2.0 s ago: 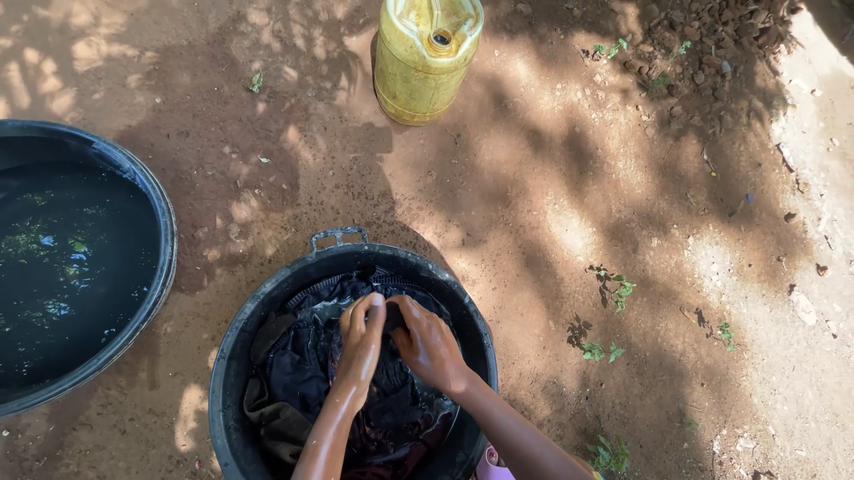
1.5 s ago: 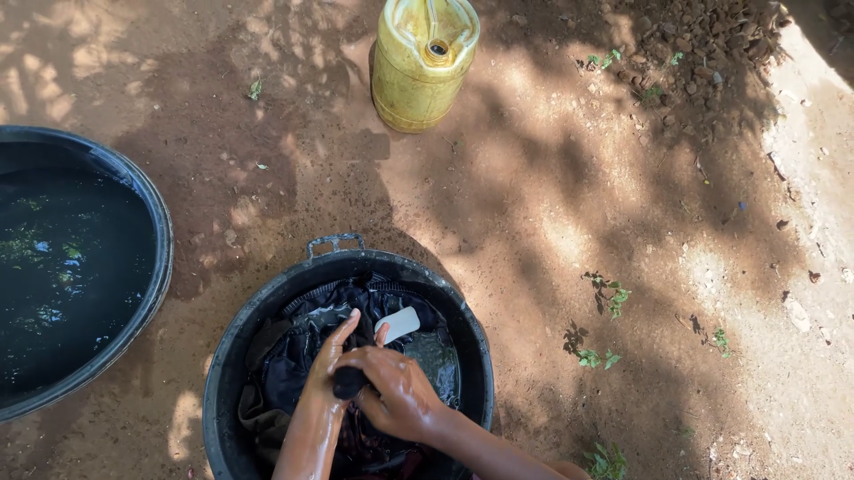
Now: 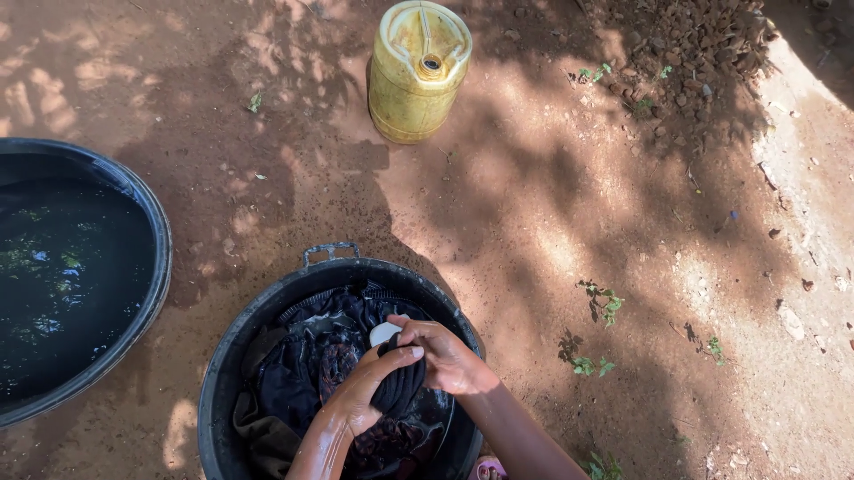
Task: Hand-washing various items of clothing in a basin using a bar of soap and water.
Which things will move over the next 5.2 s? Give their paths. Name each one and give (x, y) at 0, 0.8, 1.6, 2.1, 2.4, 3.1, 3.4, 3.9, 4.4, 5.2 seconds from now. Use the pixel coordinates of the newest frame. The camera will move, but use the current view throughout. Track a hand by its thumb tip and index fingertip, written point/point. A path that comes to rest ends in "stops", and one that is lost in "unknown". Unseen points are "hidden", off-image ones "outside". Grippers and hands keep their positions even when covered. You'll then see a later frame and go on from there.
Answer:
small black garment: (399, 376) (410, 377) (367, 353) (377, 340) (392, 352) (408, 385) (417, 388) (418, 390) (404, 341) (417, 354)
left hand: (418, 348)/(425, 336) (427, 370)/(447, 350) (361, 299)/(390, 314) (399, 317)/(397, 324) (411, 328)/(411, 331) (416, 367)/(434, 359) (418, 358)/(470, 369) (440, 376)/(444, 384) (446, 390)/(431, 372) (437, 374)/(412, 339)
right hand: (398, 339)/(378, 320) (406, 312)/(409, 300) (364, 349)/(356, 331) (392, 307)/(370, 282) (418, 308)/(392, 275) (415, 363)/(377, 339) (419, 351)/(368, 312) (386, 338)/(361, 323) (369, 327)/(375, 340) (401, 294)/(407, 339)

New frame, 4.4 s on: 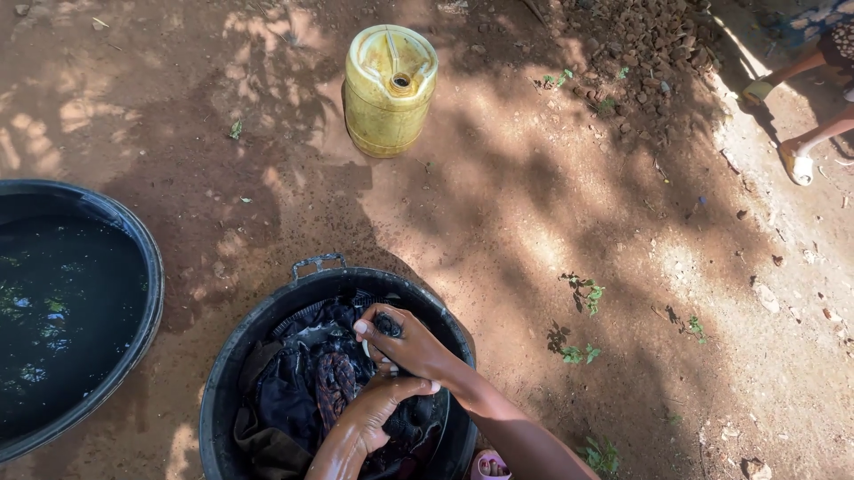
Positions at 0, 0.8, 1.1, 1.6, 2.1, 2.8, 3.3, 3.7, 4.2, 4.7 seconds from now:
small black garment: (391, 339) (402, 351) (404, 357) (384, 324) (387, 383) (392, 360) (225, 349) (110, 342) outside outside
left hand: (434, 382)/(421, 369) (427, 371)/(401, 340) (428, 359)/(410, 341) (416, 341)/(413, 333) (424, 381)/(433, 382) (432, 368)/(405, 331) (360, 304)/(331, 289) (286, 317)/(280, 306) (269, 318)/(261, 307) (270, 315)/(275, 299)
right hand: (356, 326)/(363, 339) (384, 294)/(393, 337) (429, 270)/(417, 320) (412, 272)/(387, 273) (371, 341)/(361, 351) (402, 287)/(394, 311) (389, 393)/(383, 371) (206, 295)/(184, 317) (352, 328)/(342, 318) (385, 358)/(379, 326)

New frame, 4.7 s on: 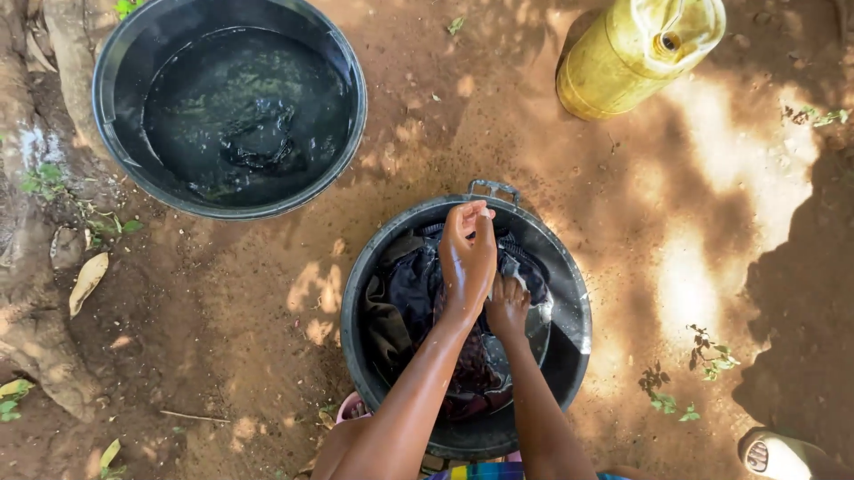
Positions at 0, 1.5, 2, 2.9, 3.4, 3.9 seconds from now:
white bar of soap: hidden (487, 346) hidden hidden hidden (580, 343)
blue and white crocheted cloth: hidden (532, 296) (523, 307) (523, 339) (527, 321) (556, 328)
left hand: (483, 216)/(485, 204) (514, 224)/(507, 231) (506, 229)/(503, 238) (516, 239)/(513, 245) (529, 250)/(523, 257) (524, 237)/(522, 243)
right hand: (484, 302)/(495, 272) (487, 357)/(490, 338) (499, 358)/(508, 348) (534, 339)/(545, 321) (509, 349)/(519, 345) (552, 348)/(553, 336)

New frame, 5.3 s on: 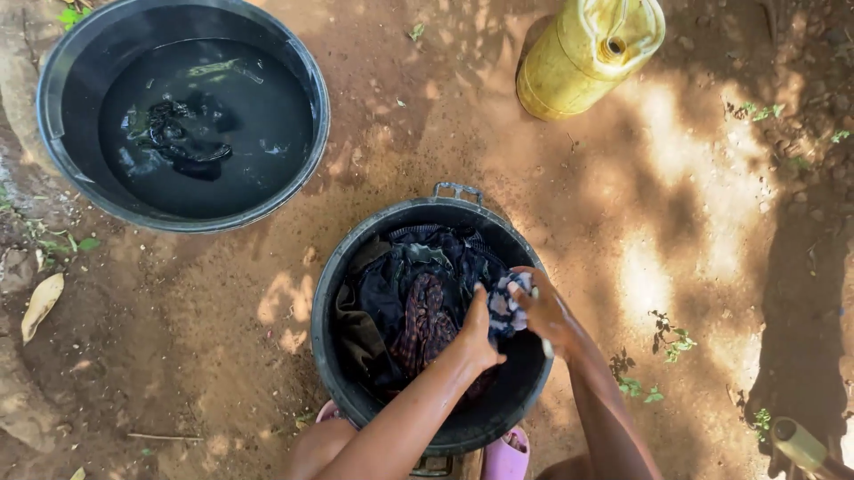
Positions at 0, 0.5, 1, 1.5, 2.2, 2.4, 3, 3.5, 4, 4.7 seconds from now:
white bar of soap: (547, 345) (546, 292) (511, 291) (470, 319) (500, 345) (508, 312) (490, 356) (496, 353) (503, 356) (522, 289)
blue and white crocheted cloth: (508, 304) (532, 333) (532, 335) (555, 298) (542, 327) (555, 312) (538, 328) (570, 298) (580, 312) (544, 313)
left hand: (481, 273)/(487, 313) (504, 309)/(509, 317) (497, 290)/(500, 317) (473, 284)/(470, 305) (489, 286)/(499, 307) (484, 288)/(493, 308) (485, 301)/(484, 302) (493, 294)/(490, 330) (500, 293)/(488, 323) (497, 267)/(464, 290)
right hand: (511, 285)/(511, 269) (528, 277)/(540, 280) (498, 291)/(506, 279) (467, 310)/(470, 299) (498, 291)/(500, 284) (496, 310)/(500, 295) (505, 300)/(492, 298) (499, 289)/(487, 287) (492, 273)/(485, 273) (488, 291)/(487, 291)

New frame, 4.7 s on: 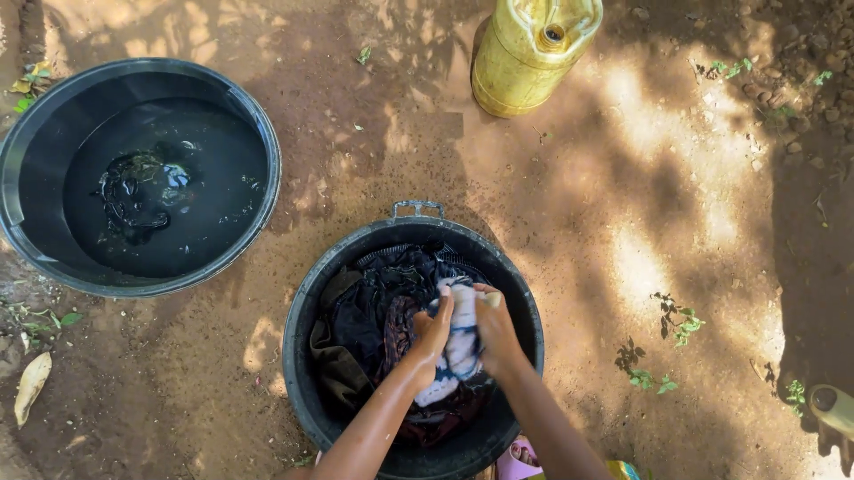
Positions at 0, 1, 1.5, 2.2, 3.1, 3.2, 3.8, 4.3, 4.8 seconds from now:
white bar of soap: (490, 301) (484, 336) (481, 324) (478, 309) (443, 320) (449, 319) (471, 325) (433, 337) (450, 330)
blue and white crocheted cloth: (455, 341) (474, 316) (450, 323) (445, 319) (429, 309) (432, 309) (440, 332) (446, 320) (459, 316)
left hand: (454, 284)/(433, 311) (460, 279)/(440, 283) (451, 340)/(456, 315) (432, 314)/(457, 328) (424, 319)/(437, 333) (421, 318)/(434, 331) (431, 319)/(432, 336) (452, 294)/(447, 290) (455, 315)/(470, 318)
right hand: (455, 308)/(455, 308) (475, 306)/(474, 313) (486, 290)/(487, 301) (474, 292)/(468, 290) (433, 324)/(451, 295) (439, 321)/(453, 291) (462, 316)/(455, 314) (420, 339)/(432, 311) (438, 314)/(443, 302)

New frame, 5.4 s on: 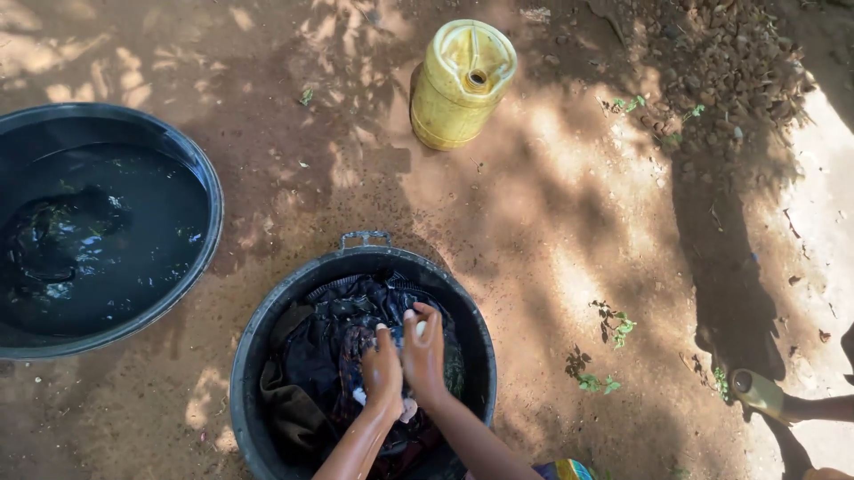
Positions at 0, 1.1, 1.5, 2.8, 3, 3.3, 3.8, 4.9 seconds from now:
white bar of soap: (420, 329) (440, 386) hidden (395, 351) (409, 332) (409, 352) (410, 386) (390, 352)
blue and white crocheted cloth: (398, 396) (396, 363) (380, 343) (410, 327) (404, 389) (419, 363) (403, 347) (379, 335)
left hand: (381, 326)/(400, 358) (415, 359)/(414, 346) (393, 318)/(393, 328) (398, 330)/(411, 321) (406, 337)/(415, 328) (412, 360)/(418, 331) (386, 323)/(397, 341) (373, 318)/(387, 337)
right hand: (410, 312)/(411, 307) (434, 298)/(443, 296) (396, 335)/(407, 308) (384, 336)/(392, 317) (402, 312)/(406, 295) (438, 296)/(446, 289) (401, 322)/(396, 330) (380, 333)/(382, 323)

